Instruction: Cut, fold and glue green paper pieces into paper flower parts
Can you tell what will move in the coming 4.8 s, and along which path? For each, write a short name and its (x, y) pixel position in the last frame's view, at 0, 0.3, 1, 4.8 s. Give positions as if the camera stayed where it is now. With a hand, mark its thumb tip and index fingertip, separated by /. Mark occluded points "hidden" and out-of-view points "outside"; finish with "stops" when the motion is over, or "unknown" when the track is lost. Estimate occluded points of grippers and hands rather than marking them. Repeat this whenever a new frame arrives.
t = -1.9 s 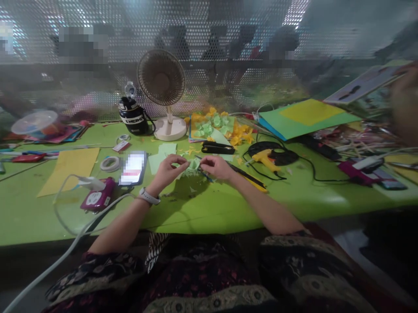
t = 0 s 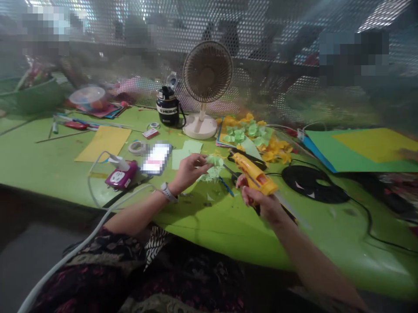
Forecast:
yellow hot glue gun: (253, 172) (248, 177) (252, 174) (237, 187)
small folded green paper flower part: (213, 162) (219, 172) (227, 180) (215, 165)
left hand: (215, 166)/(205, 168) (220, 177)/(215, 178) (225, 188)/(218, 181) (215, 172)/(209, 171)
right hand: (240, 184)/(241, 179) (229, 185)/(239, 175) (231, 180)/(239, 177) (225, 191)/(235, 196)

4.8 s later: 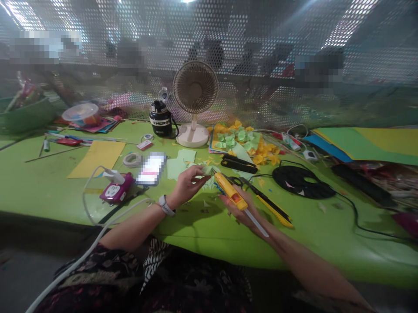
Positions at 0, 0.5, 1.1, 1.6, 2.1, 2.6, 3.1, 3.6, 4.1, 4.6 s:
yellow hot glue gun: (229, 190) (234, 192) (239, 194) (302, 185) (298, 188) (292, 191) stops
small folded green paper flower part: (208, 171) (209, 171) (207, 171) (207, 172) (201, 166) (205, 174) (213, 184) stops
left hand: (209, 178)/(203, 178) (208, 179)/(203, 178) (210, 176)/(201, 177) (207, 175)/(203, 176) (202, 167)/(200, 168) (207, 171)/(205, 174) (209, 179)/(208, 180) (211, 182)/(208, 180) stops

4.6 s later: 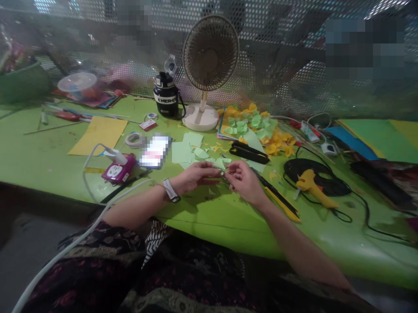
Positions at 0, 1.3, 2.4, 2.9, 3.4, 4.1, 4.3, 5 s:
left hand: (220, 172)/(216, 168) (216, 169)/(212, 163) (219, 168)/(214, 164) (223, 170)/(221, 172) (223, 172)/(221, 174) stops

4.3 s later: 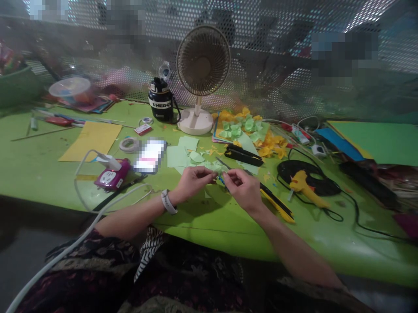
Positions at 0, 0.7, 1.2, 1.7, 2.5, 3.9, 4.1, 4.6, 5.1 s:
left hand: (219, 177)/(217, 177) (218, 178)/(218, 179) (217, 180)/(218, 179) (217, 180)/(217, 181) (216, 174)/(213, 175) (216, 174)/(214, 176) (214, 170)/(213, 173) (214, 167)/(211, 163) (211, 172)/(210, 172)
right hand: (223, 174)/(224, 178) (223, 176)/(225, 178) (223, 175)/(225, 178) (224, 174)/(227, 175) (223, 175)/(227, 170) (220, 177)/(221, 178) (223, 175)/(222, 175) (226, 173)/(218, 169) (223, 173)/(221, 170)

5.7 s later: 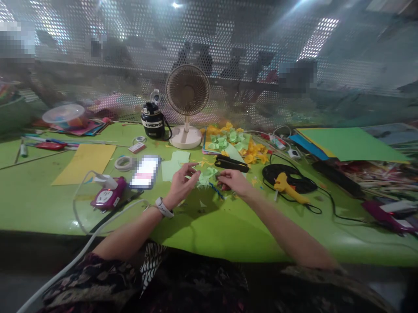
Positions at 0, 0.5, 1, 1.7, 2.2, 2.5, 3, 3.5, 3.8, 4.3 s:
small folded green paper flower part: (214, 177) (216, 143) hidden hidden hidden hidden hidden hidden hidden hidden
light green paper square: hidden hidden (181, 157) (181, 157) (198, 156) (198, 172) (203, 178) (210, 171) (208, 164) (201, 159)
left hand: (200, 171)/(199, 165) (210, 190)/(213, 188) (214, 206)/(222, 206) (214, 201)/(220, 200) (205, 175)/(208, 172) (208, 179)/(206, 173) (210, 181)/(211, 182) (214, 186)/(215, 189) (222, 210)/(223, 214) (221, 217)/(223, 219)
right hand: (215, 178)/(216, 180) (218, 138)/(219, 141) (192, 165)/(190, 164) (186, 159)/(187, 160) (200, 152)/(200, 154) (207, 179)/(202, 179) (208, 185)/(207, 187) (212, 175)/(214, 178) (213, 166)/(212, 167) (203, 163)/(200, 159)

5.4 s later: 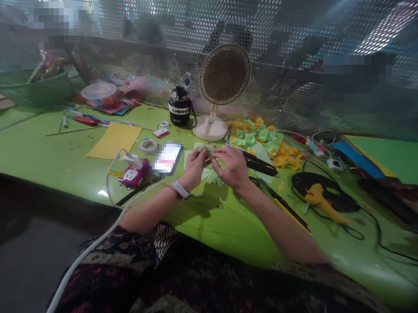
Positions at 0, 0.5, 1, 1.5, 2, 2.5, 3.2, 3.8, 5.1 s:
rounded green paper petal cutout: hidden hidden (229, 178) (230, 181) (232, 185) stops
left hand: (210, 147)/(209, 144) (210, 144)/(206, 143) (230, 175)/(226, 177) (228, 179)/(227, 182) (235, 183)/(227, 183) (234, 180)/(227, 180) (234, 180)/(226, 186) stops
right hand: (214, 157)/(212, 156) (218, 162)/(216, 162) (235, 176)/(233, 171) (236, 182)/(231, 181) (237, 177)/(238, 183) (233, 178)/(236, 184) (231, 183)/(237, 184) (236, 178)/(237, 184) (231, 181)/(236, 184)

